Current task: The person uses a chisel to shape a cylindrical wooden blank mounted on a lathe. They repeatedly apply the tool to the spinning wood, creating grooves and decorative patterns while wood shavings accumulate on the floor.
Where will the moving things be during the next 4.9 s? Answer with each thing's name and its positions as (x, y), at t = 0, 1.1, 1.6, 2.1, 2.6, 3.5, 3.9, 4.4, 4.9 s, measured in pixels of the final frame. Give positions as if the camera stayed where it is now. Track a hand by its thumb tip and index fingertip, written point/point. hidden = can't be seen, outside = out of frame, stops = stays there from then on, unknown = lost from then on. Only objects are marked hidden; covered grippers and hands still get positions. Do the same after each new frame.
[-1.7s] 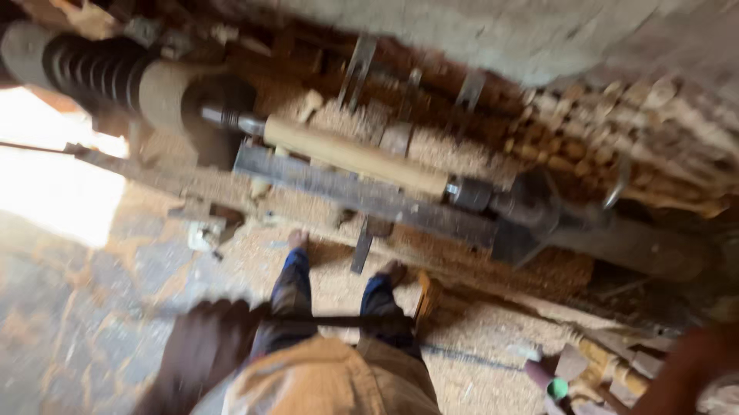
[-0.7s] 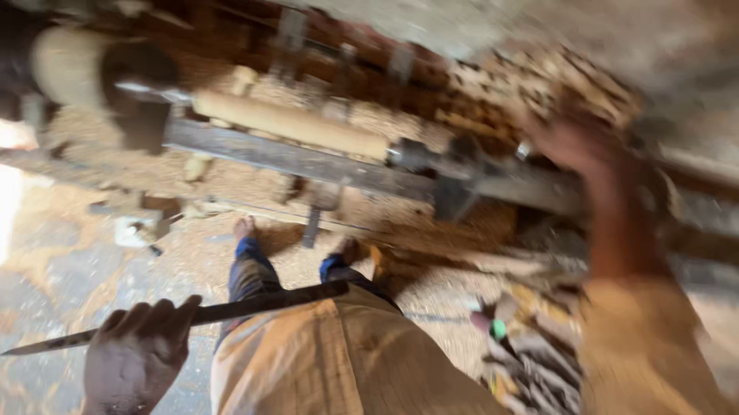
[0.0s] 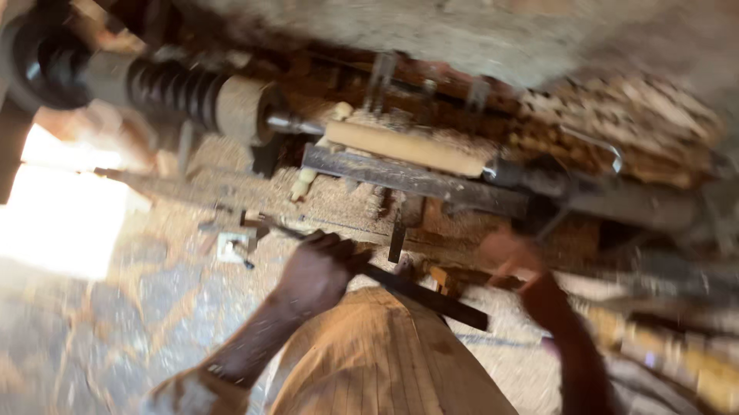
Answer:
long metal chisel: (375, 273) (434, 322) (442, 322) (401, 328) (412, 340) (400, 343) (395, 334) (404, 330) (426, 340)
left hand: (354, 266)/(367, 254) (434, 241)/(446, 239) (434, 245)/(440, 236) (423, 247)/(443, 246) (437, 261)/(452, 260) (434, 264)/(450, 260) (442, 270)/(457, 260) (461, 267)/(472, 258) (447, 270)/(463, 268)
right hand: (500, 255)/(500, 245) (418, 405)/(451, 375) (438, 400)/(464, 373) (359, 402)/(399, 386) outside/(408, 397) (353, 406)/(393, 399) (338, 390)/(381, 388) (343, 377)/(387, 379) outside/(426, 396)

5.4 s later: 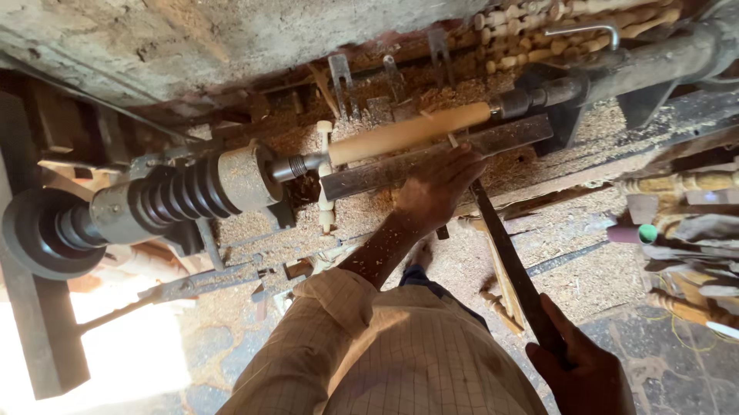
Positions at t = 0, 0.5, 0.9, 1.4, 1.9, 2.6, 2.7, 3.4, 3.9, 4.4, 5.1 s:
long metal chisel: (505, 249) (500, 254) (496, 257) (484, 259) (471, 261) (465, 259) (464, 260) (469, 240) (476, 221) (479, 202) (462, 246)
left hand: (471, 167)/(485, 165) (451, 172)/(467, 168) (446, 175)/(462, 169) (435, 180)/(444, 175) (419, 180)/(430, 176) (410, 181)/(417, 175) (410, 181)/(417, 175) (402, 179)/(407, 172) (398, 176)/(406, 161) (394, 171)/(392, 156) (378, 181)/(403, 167)
right hand: (528, 347)/(548, 302) (534, 351)/(546, 302) (531, 354)/(542, 305) (522, 355)/(532, 303) (515, 355)/(524, 303) (508, 355)/(518, 304) (510, 354)/(518, 301) (536, 334)/(537, 278) (556, 301)/(550, 247) (560, 264)/(544, 214) (516, 329)/(522, 277)

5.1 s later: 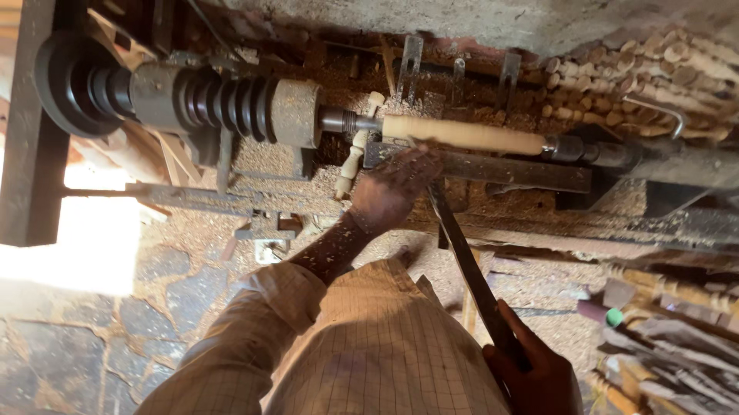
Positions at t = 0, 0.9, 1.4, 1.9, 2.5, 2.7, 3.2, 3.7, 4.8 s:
long metal chisel: (464, 257) (448, 274) (469, 255) (443, 274) (437, 281) (444, 287) (464, 286) (470, 282) (473, 246)
left hand: (411, 167)/(442, 163) (430, 183)/(441, 182) (421, 171)/(429, 166) (429, 179)/(438, 178) (439, 185)/(456, 186) (451, 187)/(467, 187) (482, 194)/(496, 191) (466, 197)/(477, 197) (406, 172)/(422, 160)
right hand: (483, 349)/(504, 305) (449, 379)/(480, 339) (501, 346)/(515, 305) (443, 370)/(473, 329) (415, 372)/(454, 341) (420, 378)/(458, 346) (430, 367)/(472, 345) (457, 379)/(492, 349) (510, 315)/(510, 269)

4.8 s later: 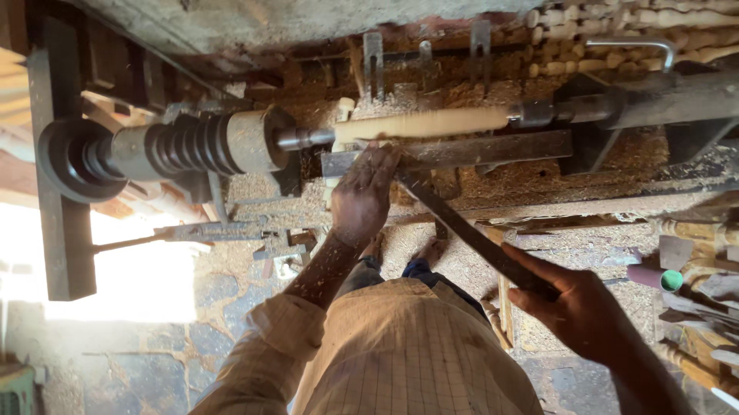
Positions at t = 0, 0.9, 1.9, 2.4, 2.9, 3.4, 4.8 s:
long metal chisel: (460, 227) (451, 270) (470, 266) (515, 255) (496, 232) (455, 219) (489, 274)
left hand: (383, 164)/(394, 149) (444, 174)/(455, 170) (464, 173)/(475, 169) (456, 163)/(464, 157) (424, 173)/(432, 152) (376, 164)/(387, 146) (486, 181)/(497, 175)
right hand: (506, 293)/(504, 244) (441, 356)/(476, 321) (459, 356)/(496, 325) (548, 344)/(562, 297) (546, 308)/(547, 263) (509, 290)/(511, 245) (466, 368)/(509, 335)

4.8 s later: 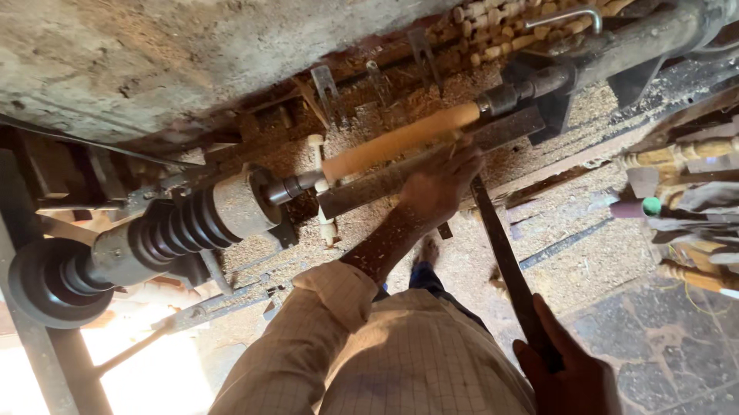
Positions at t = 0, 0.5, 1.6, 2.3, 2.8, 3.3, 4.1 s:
long metal chisel: (503, 250) (533, 235) (514, 258) (499, 240) (471, 225) (549, 191) (547, 252)
left hand: (470, 167)/(478, 157) (460, 161)/(464, 155) (465, 168)/(471, 166) (412, 180)/(420, 168) (381, 193)/(377, 175) (443, 164)/(451, 143) (482, 165)/(503, 148)
right hand: (515, 345)/(541, 301) (592, 320)/(593, 274) (545, 355)/(565, 301) (572, 316)/(566, 266) (543, 277)/(521, 230) (633, 241)/(610, 203) (578, 346)/(599, 295)

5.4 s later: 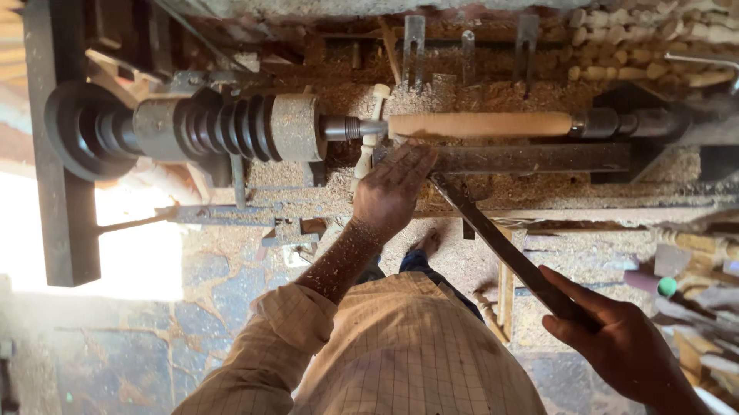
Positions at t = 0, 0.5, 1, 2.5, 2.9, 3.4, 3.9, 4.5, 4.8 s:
long metal chisel: (493, 239) (563, 226) (630, 247) (551, 282) (519, 267) (479, 275) (491, 257) (509, 223) (522, 218)
left hand: (412, 164)/(431, 152) (468, 156)/(476, 142) (532, 163)/(559, 148) (548, 180)/(574, 170) (550, 184)/(561, 179) (472, 187)/(491, 181) (456, 170)/(464, 165) (426, 161)/(438, 140) (428, 152)/(443, 138)
right hand: (541, 322)/(548, 278) (620, 296)/(611, 253) (677, 331)/(676, 286) (527, 366)/(569, 338) (476, 342)/(524, 317) (462, 363)/(496, 324) (532, 364)/(543, 317) (574, 287)/(552, 240) (586, 284)/(560, 234)

